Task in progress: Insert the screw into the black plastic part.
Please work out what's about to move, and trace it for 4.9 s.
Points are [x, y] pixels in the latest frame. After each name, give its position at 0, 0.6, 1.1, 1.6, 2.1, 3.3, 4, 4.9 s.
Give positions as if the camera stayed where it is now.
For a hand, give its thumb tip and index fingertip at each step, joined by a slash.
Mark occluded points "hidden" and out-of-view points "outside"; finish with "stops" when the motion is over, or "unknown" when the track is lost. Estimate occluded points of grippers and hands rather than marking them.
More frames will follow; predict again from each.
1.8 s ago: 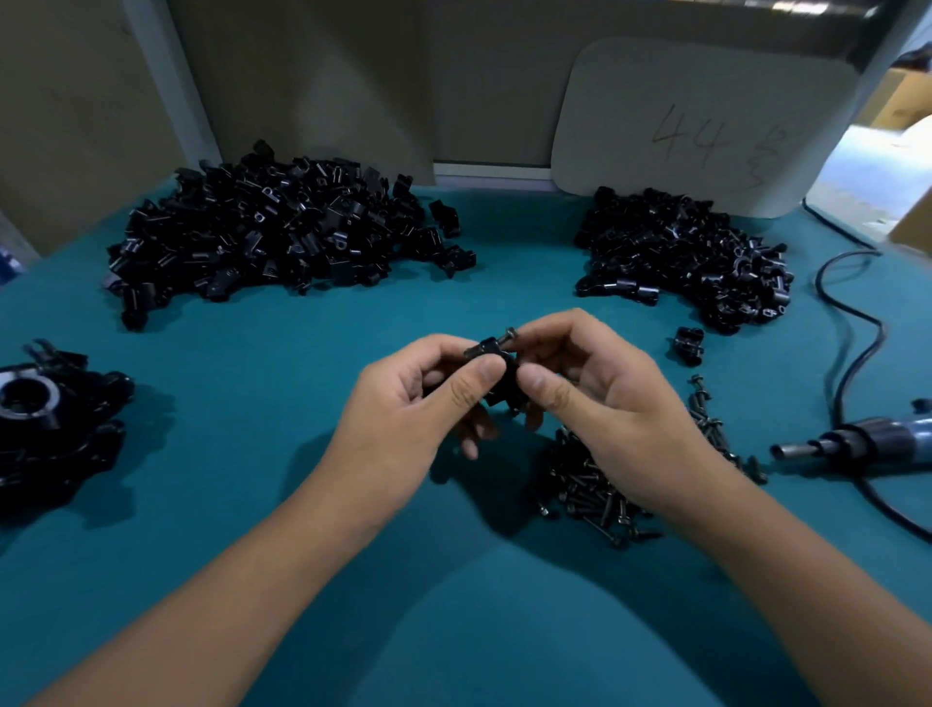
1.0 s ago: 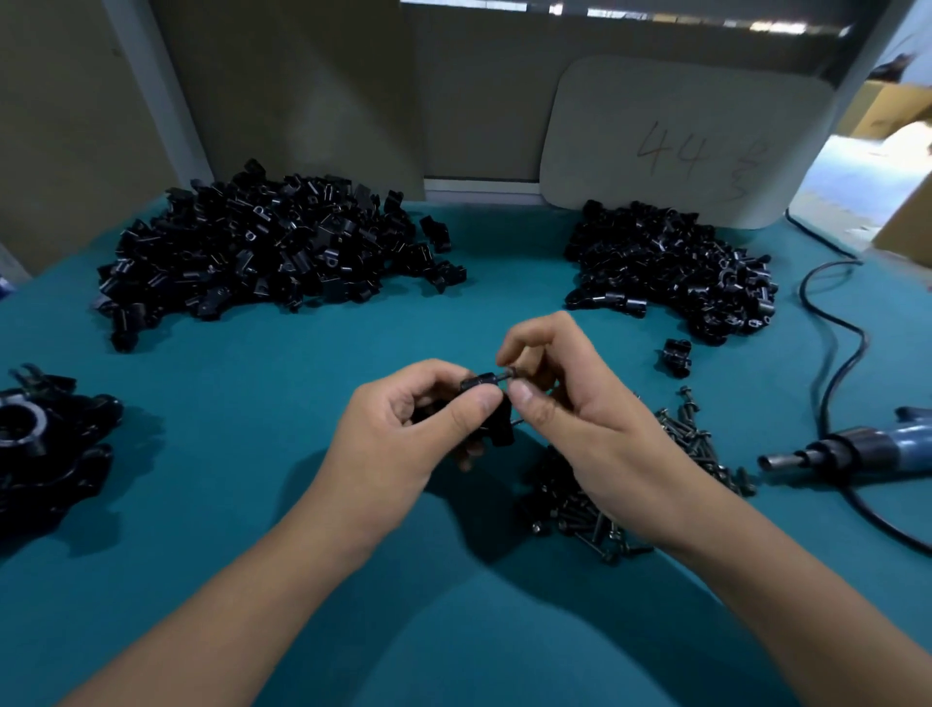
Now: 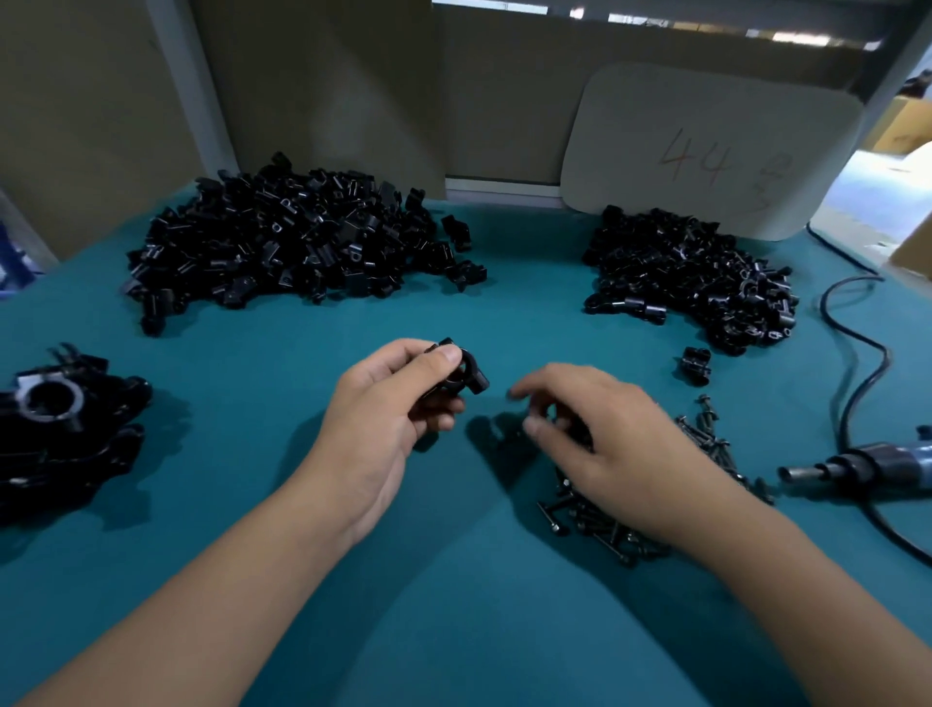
black plastic clamp body: [441, 379] [456, 385] [462, 390] [469, 386] [470, 397] [471, 405] [476, 413] [459, 389]
black plastic clamp cap: [469, 369] [485, 383] [508, 383] [512, 380] [510, 388] [516, 403] [528, 410] [484, 369]
left hand: [453, 356]/[460, 368] [474, 369]/[479, 377] [508, 388]/[513, 371] [514, 386]/[520, 367] [513, 400]/[516, 379] [514, 411]/[525, 396] [526, 419]/[534, 401] [464, 352]/[502, 377]
right hand: [530, 421]/[514, 401] [538, 402]/[532, 401] [551, 367]/[551, 340] [554, 374]/[558, 355] [540, 388]/[549, 367] [530, 378]/[535, 384] [542, 364]/[565, 424] [546, 375]/[537, 358]

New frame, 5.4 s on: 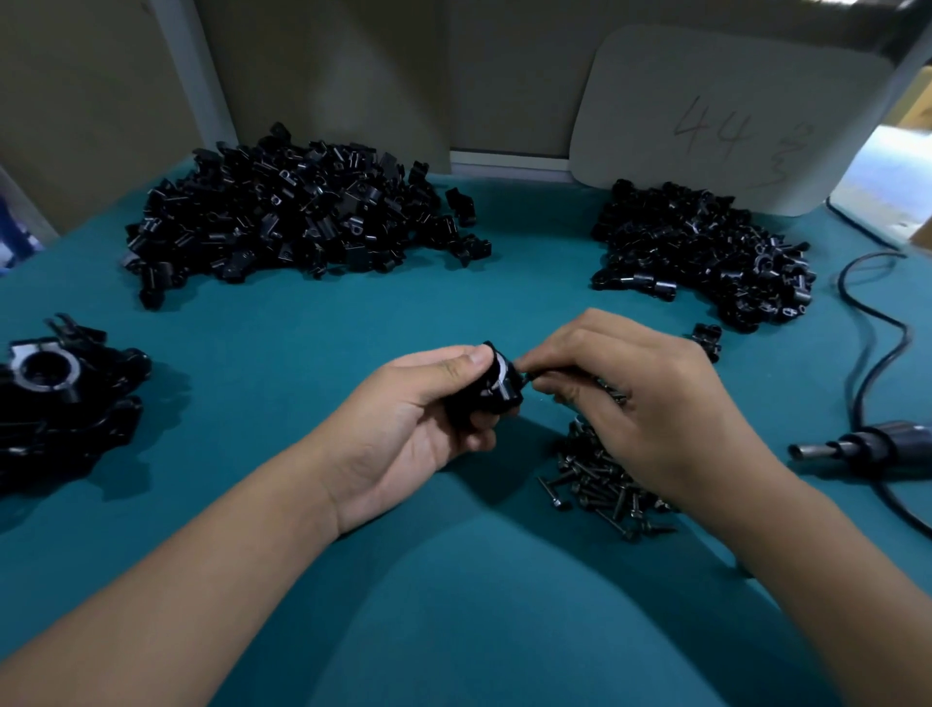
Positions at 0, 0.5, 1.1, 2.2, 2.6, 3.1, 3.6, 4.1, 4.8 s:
black plastic clamp body: [470, 394] [471, 408] [459, 390] [461, 336] [459, 362] [458, 346] [473, 356] stops
black plastic clamp cap: [501, 378] [497, 372] [532, 340] [540, 327] [527, 341] [521, 348] [507, 347] [507, 348] [516, 344]
dark metal screw: [530, 376] [519, 361] hidden hidden hidden [534, 337] [525, 348] [526, 347] [528, 355]
left hand: [492, 366]/[508, 388] [481, 333]/[532, 369] [489, 364]/[474, 357] [468, 316]/[488, 320] [459, 326]/[476, 330] [489, 348]/[491, 318] [509, 378]/[501, 332] [506, 375]/[498, 332] [520, 379]/[507, 324]
right hand: [543, 377]/[527, 362] [530, 370]/[519, 354] [556, 336]/[547, 338] [567, 329]/[555, 327] [555, 339]/[543, 337] [543, 349]/[539, 341] [532, 359]/[528, 341] [535, 366]/[529, 340] [544, 340]/[548, 388]

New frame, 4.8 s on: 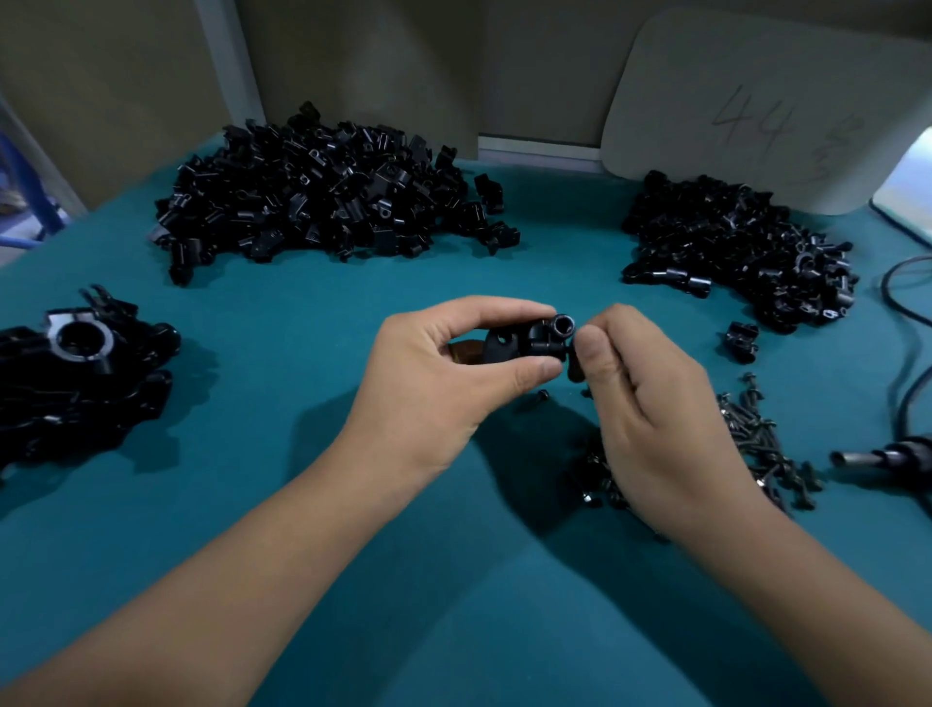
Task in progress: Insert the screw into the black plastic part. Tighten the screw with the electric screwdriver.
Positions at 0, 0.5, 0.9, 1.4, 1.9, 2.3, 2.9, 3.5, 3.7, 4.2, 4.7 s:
black plastic clamp cap: [553, 334] [557, 334] [559, 336] [551, 334] [562, 339] [530, 310] hidden hidden hidden hidden hidden
dark metal screw: [565, 346] [569, 349] [569, 347] [570, 345] [549, 317] [534, 295] hidden hidden hidden hidden hidden
left hand: [556, 370]/[545, 313] [555, 372]/[548, 313] [557, 378]/[550, 317] [552, 373]/[542, 312] [567, 379]/[554, 320] [522, 331]/[526, 312] unknown
right hand: [584, 331]/[585, 381] [590, 333]/[585, 394] [580, 340]/[586, 375] [569, 349]/[582, 353] [596, 329]/[609, 398] [663, 292]/[658, 287] unknown

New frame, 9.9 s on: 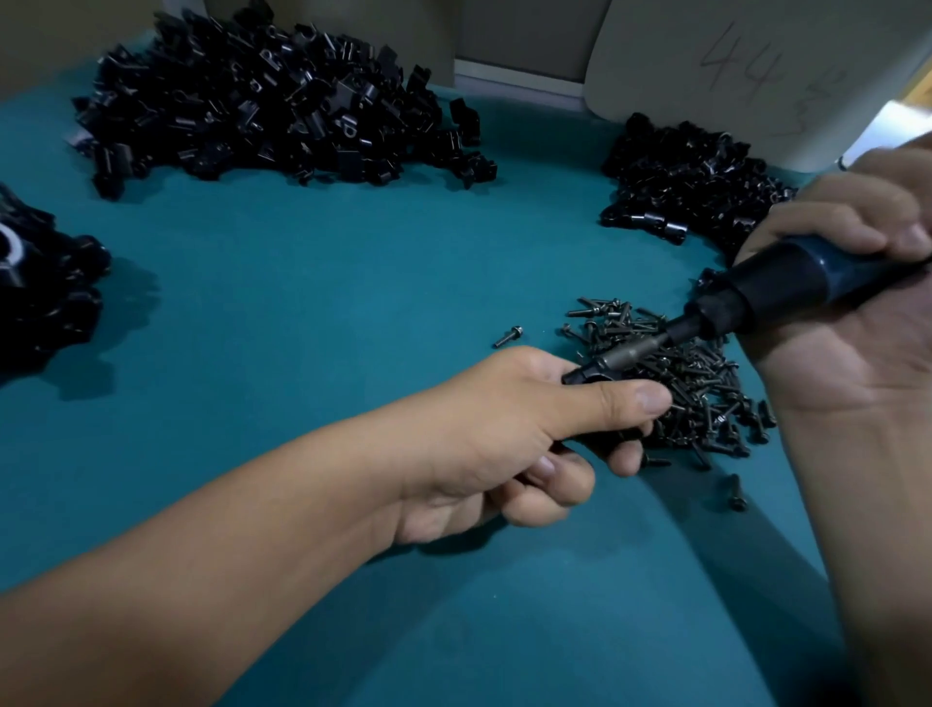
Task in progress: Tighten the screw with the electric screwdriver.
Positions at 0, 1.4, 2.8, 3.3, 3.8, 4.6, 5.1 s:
black plastic clamp body: hidden hidden [507, 319] [508, 324] [489, 306] [431, 252] [460, 277]
black plastic clamp cap: hidden hidden [515, 297] [516, 303] [503, 293] [445, 235] [480, 266]
dark metal screw: [508, 337] hidden [571, 330] [566, 339] [539, 294] [509, 243] [526, 271]
blue electric screwdriver: hidden hidden [797, 259] [787, 256] [801, 242] [741, 262] [763, 262]

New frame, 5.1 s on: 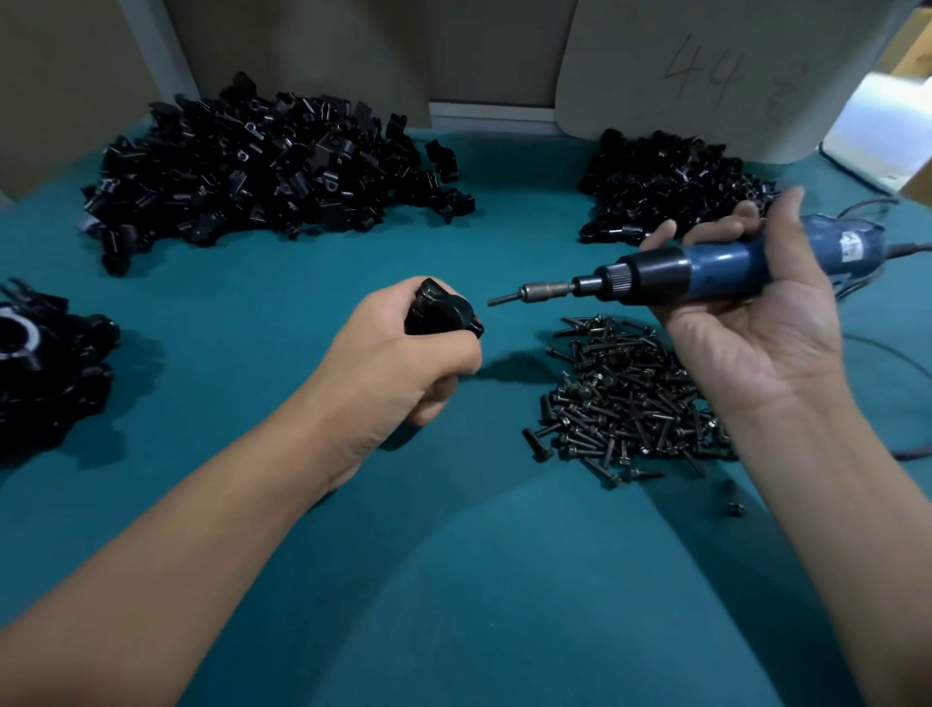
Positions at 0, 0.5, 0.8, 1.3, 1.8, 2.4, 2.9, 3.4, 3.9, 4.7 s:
black plastic clamp body: [431, 318] [427, 315] [437, 320] [461, 355] [473, 418] [490, 423] [496, 437] stops
black plastic clamp cap: [449, 305] [446, 299] [455, 306] [477, 341] [502, 405] [513, 412] [526, 425] [534, 432] [528, 426] [529, 421]
dark metal screw: [504, 299] [496, 309] [495, 315] [503, 366] [534, 409] [542, 416] [552, 424] [559, 427] [552, 429] [550, 424]
left hand: [477, 363]/[465, 334] [468, 356]/[440, 342] [476, 354]/[447, 343] [491, 394]/[470, 373] [504, 343]/[537, 390] [529, 360]/[541, 396] [541, 380]/[530, 424] [551, 403]/[546, 437] [536, 392]/[529, 421] [541, 384]/[530, 417]
right hand: [778, 186]/[750, 212] [769, 181]/[740, 205] [765, 180]/[740, 206] [753, 170]/[735, 187] [748, 180]/[735, 207] [725, 197]/[711, 227] [737, 196]/[731, 226] [761, 192]/[740, 227] [741, 194]/[728, 233] [746, 191]/[727, 230]

